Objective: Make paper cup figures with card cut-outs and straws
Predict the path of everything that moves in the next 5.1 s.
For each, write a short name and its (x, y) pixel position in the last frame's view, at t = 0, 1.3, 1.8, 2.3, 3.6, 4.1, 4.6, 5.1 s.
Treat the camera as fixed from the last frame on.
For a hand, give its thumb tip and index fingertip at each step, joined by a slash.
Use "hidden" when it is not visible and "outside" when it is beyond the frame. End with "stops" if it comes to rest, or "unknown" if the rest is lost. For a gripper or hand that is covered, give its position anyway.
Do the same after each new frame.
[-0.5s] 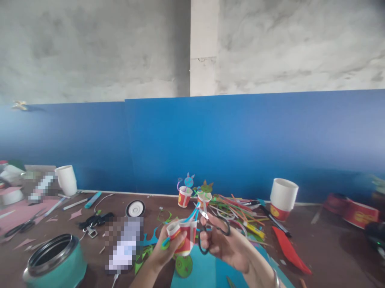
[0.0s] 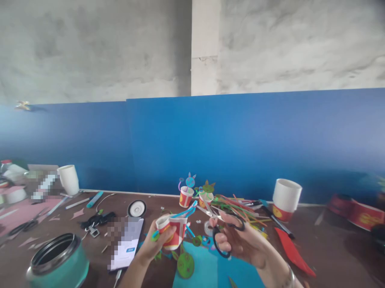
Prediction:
cut red paper cup: hidden (198, 252) (184, 233) (192, 242) (183, 227) (190, 224) stops
black-handled scissors: (217, 220) (241, 198) (214, 264) (210, 256) stops
bunch of blue straws: hidden (204, 229) (187, 206) (199, 215) (234, 224) (212, 217) (223, 240) (224, 238)
right hand: (225, 210)/(221, 219) (224, 200)/(224, 209) (211, 276)/(206, 253) (205, 232)/(201, 237) (222, 207)/(225, 212) (206, 216)/(206, 221) (219, 233)/(224, 243) (209, 234)/(215, 250)

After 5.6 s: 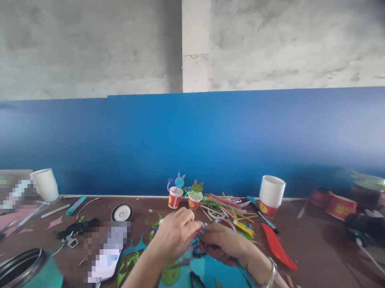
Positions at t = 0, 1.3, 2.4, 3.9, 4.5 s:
cut red paper cup: (167, 232) (167, 232) (167, 232) (190, 224) (190, 226)
bunch of blue straws: (203, 230) (220, 192) (227, 192) hidden hidden
blue card offcut: (136, 244) (136, 244) (136, 244) (157, 223) (146, 234)
left hand: (199, 229)/(200, 229) (155, 188)/(150, 203) (207, 225)/(208, 245) (151, 219)/(153, 215) (141, 227)/(143, 225)
right hand: (200, 239)/(202, 249) (217, 187)/(217, 185) (225, 189)/(226, 184) (189, 229)/(195, 211) (188, 232)/(195, 213)

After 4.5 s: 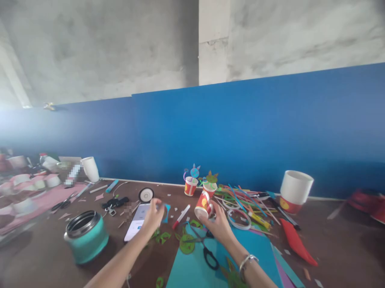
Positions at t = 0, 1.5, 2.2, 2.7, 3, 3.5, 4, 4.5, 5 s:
cut red paper cup: (204, 206) (198, 211) (179, 253) (177, 255) (193, 230) (200, 219) (211, 210) stops
blue card offcut: (166, 212) (165, 262) (180, 220) (178, 231) hidden hidden hidden hidden hidden
green card scraps: (161, 236) (160, 262) (176, 229) hidden hidden hidden hidden hidden hidden
left hand: (162, 207)/(163, 206) (166, 244)/(159, 263) (180, 208)/(178, 220) (181, 213)/(181, 208) (189, 212)/(191, 213) (192, 199)/(193, 200) (181, 253)/(185, 237) (181, 252)/(187, 235) (180, 252)/(181, 238)
right hand: (202, 215)/(209, 201) (200, 222)/(205, 198) (191, 256)/(178, 237) (187, 257)/(177, 241) (205, 234)/(195, 217) (213, 227)/(199, 204) (222, 222)/(210, 194) (220, 223)/(209, 195) (219, 224)/(209, 194)

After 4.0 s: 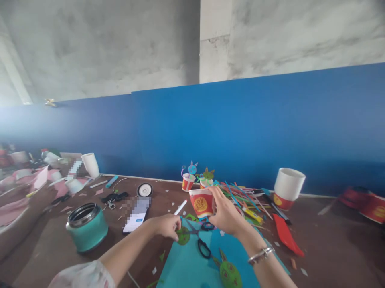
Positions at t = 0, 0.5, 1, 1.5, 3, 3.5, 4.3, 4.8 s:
cut red paper cup: (203, 202) (200, 204) (201, 205) (202, 202) (215, 195) (215, 195) (205, 204) (197, 212)
round green card cut-out: (183, 236) (183, 236) (181, 239) (201, 231) hidden hidden hidden hidden
left hand: (176, 244)/(180, 230) (176, 244)/(182, 228) (175, 243)/(177, 231) (191, 231)/(197, 220) unknown
right hand: (215, 215)/(204, 189) (213, 216)/(203, 190) (212, 217)/(203, 189) (212, 213)/(206, 188) (225, 208)/(218, 184) (225, 208)/(218, 183) (213, 212)/(204, 188) (210, 219)/(201, 187)

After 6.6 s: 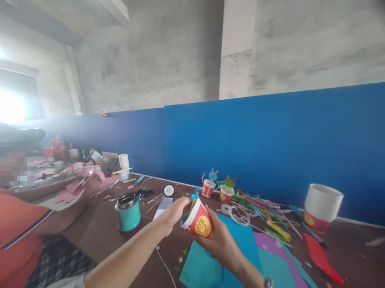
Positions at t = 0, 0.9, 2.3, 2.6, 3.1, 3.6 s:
cut red paper cup: (200, 220) outside hidden hidden hidden hidden
left hand: (193, 199)/(198, 209) outside (199, 227)/(219, 241) (204, 216)/(209, 215) (206, 221)/(209, 221) (188, 237)/(193, 230)
right hand: (194, 234)/(197, 206) (165, 277)/(169, 236) (217, 253)/(214, 259) (233, 243)/(227, 230) (226, 234)/(222, 224) (223, 231)/(221, 232)

